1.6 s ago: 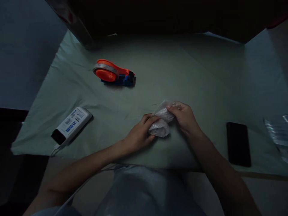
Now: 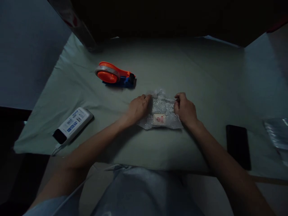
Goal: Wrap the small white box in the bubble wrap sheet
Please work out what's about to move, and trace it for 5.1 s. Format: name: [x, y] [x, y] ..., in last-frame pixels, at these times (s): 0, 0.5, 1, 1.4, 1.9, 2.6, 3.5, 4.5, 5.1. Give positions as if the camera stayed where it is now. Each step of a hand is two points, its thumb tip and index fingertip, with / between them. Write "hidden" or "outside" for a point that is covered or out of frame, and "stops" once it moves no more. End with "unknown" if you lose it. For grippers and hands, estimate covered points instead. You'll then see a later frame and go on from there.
small white box with red logo: [159, 119] [159, 119] [159, 119] [161, 119] [200, 114] [198, 115] [197, 108] [159, 119] [158, 119]
left hand: [146, 103]/[151, 97] [149, 109]/[149, 110] [149, 140]/[144, 137] [155, 136]/[159, 134] [157, 140]/[165, 135] [160, 129]/[164, 119] [159, 146]/[172, 139] [160, 148]/[168, 141] [149, 134]/[151, 132]
right hand: [177, 103]/[174, 99] [172, 110]/[171, 111] [169, 135]/[170, 110] [161, 124]/[160, 114] [193, 117]/[204, 110] [170, 137]/[164, 124] [189, 116]/[199, 101] [159, 124]/[154, 112] [172, 136]/[169, 133]

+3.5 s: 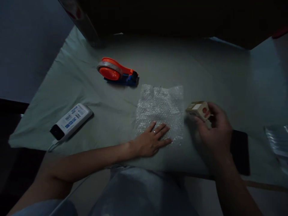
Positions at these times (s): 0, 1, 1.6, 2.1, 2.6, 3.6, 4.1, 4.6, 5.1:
small white box with red logo: [200, 111] [159, 120] [159, 120] [160, 119] [158, 118] [160, 118] [159, 119] [161, 119] [162, 119]
clear bubble wrap sheet: [160, 114] [159, 113] [157, 112] [158, 107] [161, 105] [162, 103] [157, 108] [167, 104] [168, 104]
left hand: [159, 147]/[172, 140] [160, 149]/[167, 142] [149, 134]/[151, 132] [154, 119]/[150, 122] [149, 114]/[146, 112] [154, 116]/[150, 106] [146, 119]/[142, 116] [156, 115]/[156, 119] [156, 124]/[162, 119]
right hand: [191, 118]/[202, 103] [160, 124]/[155, 112] [172, 138]/[169, 134] [171, 119]/[170, 118] [161, 129]/[158, 119] [157, 129]/[155, 121] [157, 130]/[153, 120] [157, 130]/[156, 121] [173, 129]/[171, 120]

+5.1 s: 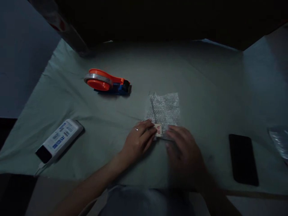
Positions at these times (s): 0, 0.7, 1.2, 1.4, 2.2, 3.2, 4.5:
small white box with red logo: [158, 130] [157, 130] [156, 131] [155, 132] [153, 134] [154, 133] [155, 141]
clear bubble wrap sheet: [163, 113] [159, 115] [154, 112] [153, 112] [155, 115] [155, 117] [152, 124]
left hand: [152, 136]/[158, 130] [153, 136]/[158, 130] [154, 135]/[156, 132] [152, 138]/[156, 135] [146, 123]/[157, 117] [150, 115]/[156, 113] [139, 113]/[146, 99]
right hand: [170, 142]/[168, 132] [166, 129]/[169, 134] [157, 144]/[154, 130] [160, 145]/[154, 130] [158, 138]/[152, 131] [159, 138]/[152, 131] [161, 143]/[155, 141]

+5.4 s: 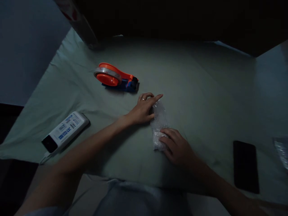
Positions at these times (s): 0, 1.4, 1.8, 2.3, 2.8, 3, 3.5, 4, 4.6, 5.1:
small white box with red logo: [160, 140] [158, 138] [160, 134] [161, 128] [159, 125] [160, 125] [157, 118] [159, 109] [160, 102] [162, 94]
clear bubble wrap sheet: [160, 125] [160, 122] [159, 116] [159, 116] [159, 116] [160, 116] [157, 114] [159, 109] [160, 102] [162, 94]
left hand: [154, 113]/[163, 95] [157, 113]/[160, 111] [159, 138]/[164, 128] [158, 127]/[159, 121] [156, 110]/[156, 100] [157, 108]/[157, 97] [153, 104]/[152, 106] [158, 115]/[157, 104] [157, 108]/[158, 96] [159, 105]/[157, 84]
right hand: [165, 144]/[160, 140] [163, 147]/[158, 139] [161, 143]/[158, 137] [159, 135]/[158, 119] [160, 131]/[159, 119] [160, 130]/[159, 119] [159, 118]/[157, 113] [163, 114]/[161, 104] [163, 105]/[164, 94] [162, 96]/[163, 89]

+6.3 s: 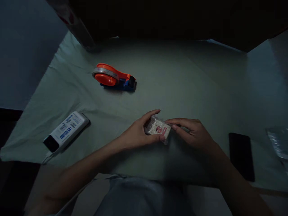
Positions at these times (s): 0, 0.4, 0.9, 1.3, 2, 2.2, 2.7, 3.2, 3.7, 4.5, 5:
small white box with red logo: [159, 129] [156, 133] [155, 137] [160, 135] [160, 139] [159, 140] [162, 133] [161, 121] stops
clear bubble wrap sheet: [158, 128] [157, 135] [156, 140] [161, 132] [162, 132] [158, 137] [163, 127] [164, 111] [161, 109] [161, 114] [162, 114]
left hand: [163, 137]/[161, 111] [166, 145]/[162, 120] [165, 148]/[163, 128] [158, 143]/[161, 120] [159, 138]/[161, 121] [160, 138]/[162, 126] [159, 142]/[160, 117] [158, 132]/[162, 119] [160, 128]/[159, 122] [154, 109]/[159, 107] [143, 109]/[148, 103]
right hand: [172, 127]/[164, 124] [168, 137]/[162, 135] [166, 138]/[163, 140] [172, 120]/[171, 122] [169, 132]/[162, 116] [164, 131]/[158, 130] [168, 121]/[171, 108] [169, 99]/[168, 101] [164, 120]/[167, 106] [177, 114]/[170, 107] [176, 109]/[174, 102]

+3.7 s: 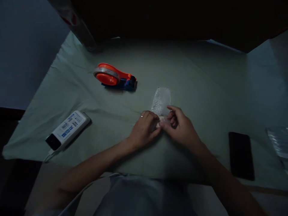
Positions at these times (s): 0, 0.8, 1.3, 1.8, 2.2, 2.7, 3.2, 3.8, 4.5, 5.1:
small white box with red logo: [162, 122] [161, 123] [161, 123] [161, 123] [161, 123] [162, 123] [192, 116] [195, 119] [193, 118] [161, 116]
clear bubble wrap sheet: [161, 108] [162, 113] [162, 113] [158, 111] [159, 117] [157, 117] [158, 118] [153, 118] [154, 116] [151, 116]
left hand: [161, 126]/[160, 121] [154, 108]/[159, 106] [144, 108]/[149, 102] [146, 114]/[151, 112] [151, 129]/[147, 130] [157, 140]/[156, 140] [163, 155]/[171, 140] [161, 155]/[169, 140] [156, 146]/[162, 134] [159, 148]/[169, 134]
right hand: [165, 119]/[168, 105] [177, 114]/[170, 106] [176, 108]/[174, 101] [177, 120]/[169, 116] [176, 142]/[177, 150] [163, 128]/[163, 115] [187, 122]/[194, 112] [175, 138]/[170, 126] [190, 122]/[196, 110] [160, 122]/[156, 111]

